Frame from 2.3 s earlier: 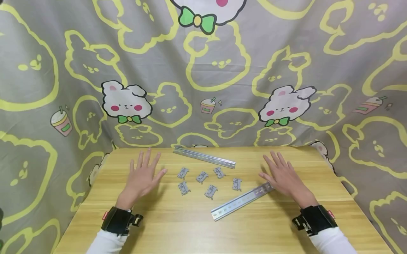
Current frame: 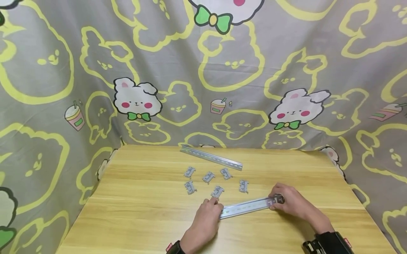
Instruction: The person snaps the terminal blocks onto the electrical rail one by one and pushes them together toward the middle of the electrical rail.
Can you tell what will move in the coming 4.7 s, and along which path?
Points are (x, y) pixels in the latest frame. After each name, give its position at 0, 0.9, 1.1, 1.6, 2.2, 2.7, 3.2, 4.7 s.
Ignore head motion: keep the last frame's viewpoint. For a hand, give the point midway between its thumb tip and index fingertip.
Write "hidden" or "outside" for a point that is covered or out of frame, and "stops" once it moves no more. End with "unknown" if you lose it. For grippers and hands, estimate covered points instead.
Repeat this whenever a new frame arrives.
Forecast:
silver metal DIN rail: (249, 207) (224, 209) (220, 209) (216, 208) (215, 207) (216, 207) stops
gray terminal block: (218, 192) (218, 192) (218, 192) (218, 192) (218, 192) (217, 191) (217, 190) (259, 205)
left hand: (219, 217) (194, 211) (190, 209) stops
right hand: (272, 206) (251, 213) (246, 214) (241, 213) (237, 208) (217, 193) (215, 195) (260, 207)

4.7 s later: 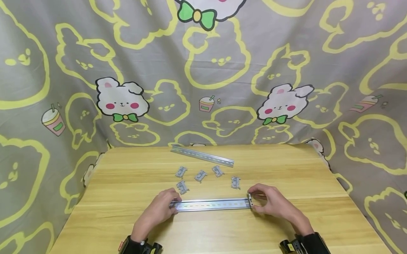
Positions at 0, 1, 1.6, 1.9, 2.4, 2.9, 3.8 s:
gray terminal block: (250, 200) (251, 202) (239, 202) (232, 203) (215, 204) (207, 205) (203, 204)
right hand: (252, 202) (251, 203) (240, 203) (232, 204) (215, 205) (207, 206) (204, 204)

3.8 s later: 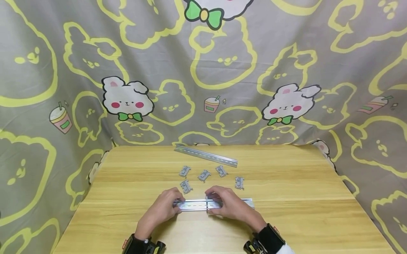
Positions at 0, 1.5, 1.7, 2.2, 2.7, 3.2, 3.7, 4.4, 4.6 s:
gray terminal block: (239, 183) (239, 182) (241, 183) (248, 194) (254, 201) (254, 202) (253, 202) (244, 202) (238, 203)
right hand: (208, 204) (237, 185) (239, 186) (248, 195) (257, 203) (256, 204) (255, 204) (245, 204) (239, 204)

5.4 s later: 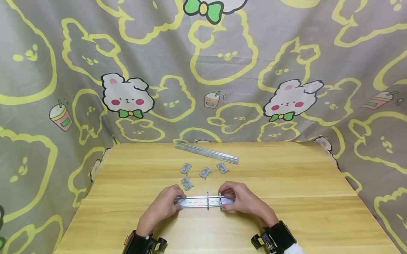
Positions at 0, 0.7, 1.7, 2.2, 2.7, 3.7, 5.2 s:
gray terminal block: (221, 200) (212, 201) stops
gray terminal block: (222, 168) (222, 168) (222, 168) (220, 167) (222, 171) (254, 191) (249, 200)
right hand: (221, 203) (212, 203) (223, 175) (222, 172) (223, 176) (254, 192) (251, 202)

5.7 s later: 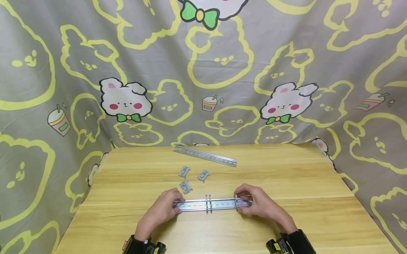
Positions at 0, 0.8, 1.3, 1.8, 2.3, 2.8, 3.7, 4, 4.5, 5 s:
silver metal DIN rail: (212, 205) (213, 204) (212, 205) (213, 205) (212, 205) (211, 204) (210, 193) (210, 191) stops
gray terminal block: (207, 204) (207, 204) (207, 204) (207, 204) (207, 204) (206, 203) (206, 192) (206, 190) stops
gray terminal block: (211, 204) (211, 204) (211, 204) (209, 204) (209, 203) (208, 203) (207, 192) (207, 190) stops
gray terminal block: (237, 202) (220, 203) (213, 204) (211, 204) (211, 203) (210, 203) (209, 192) (209, 190) stops
left hand: (183, 209) (183, 209) (183, 208) (183, 209) (183, 209) (182, 209) (183, 197) (183, 194) (183, 193) (179, 175)
right hand: (238, 204) (220, 205) (214, 206) (212, 206) (213, 203) (241, 205) (239, 194) (237, 192) (237, 190) (236, 181)

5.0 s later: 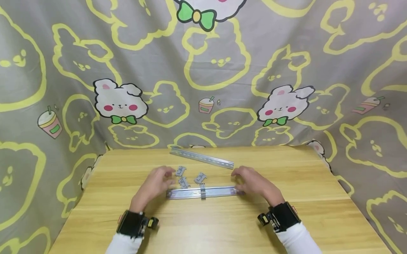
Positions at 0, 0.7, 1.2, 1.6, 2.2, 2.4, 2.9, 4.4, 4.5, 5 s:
silver metal DIN rail: (202, 158) (202, 158) (203, 158) (202, 158) (202, 169) (202, 177) (207, 206) (209, 216) stops
left hand: (175, 178) (178, 154) (179, 154) (177, 157) (174, 170) (174, 179) (176, 208) (177, 220) stops
right hand: (233, 184) (224, 166) (225, 167) (225, 166) (231, 174) (236, 181) (242, 208) (224, 195) (216, 188) (198, 178)

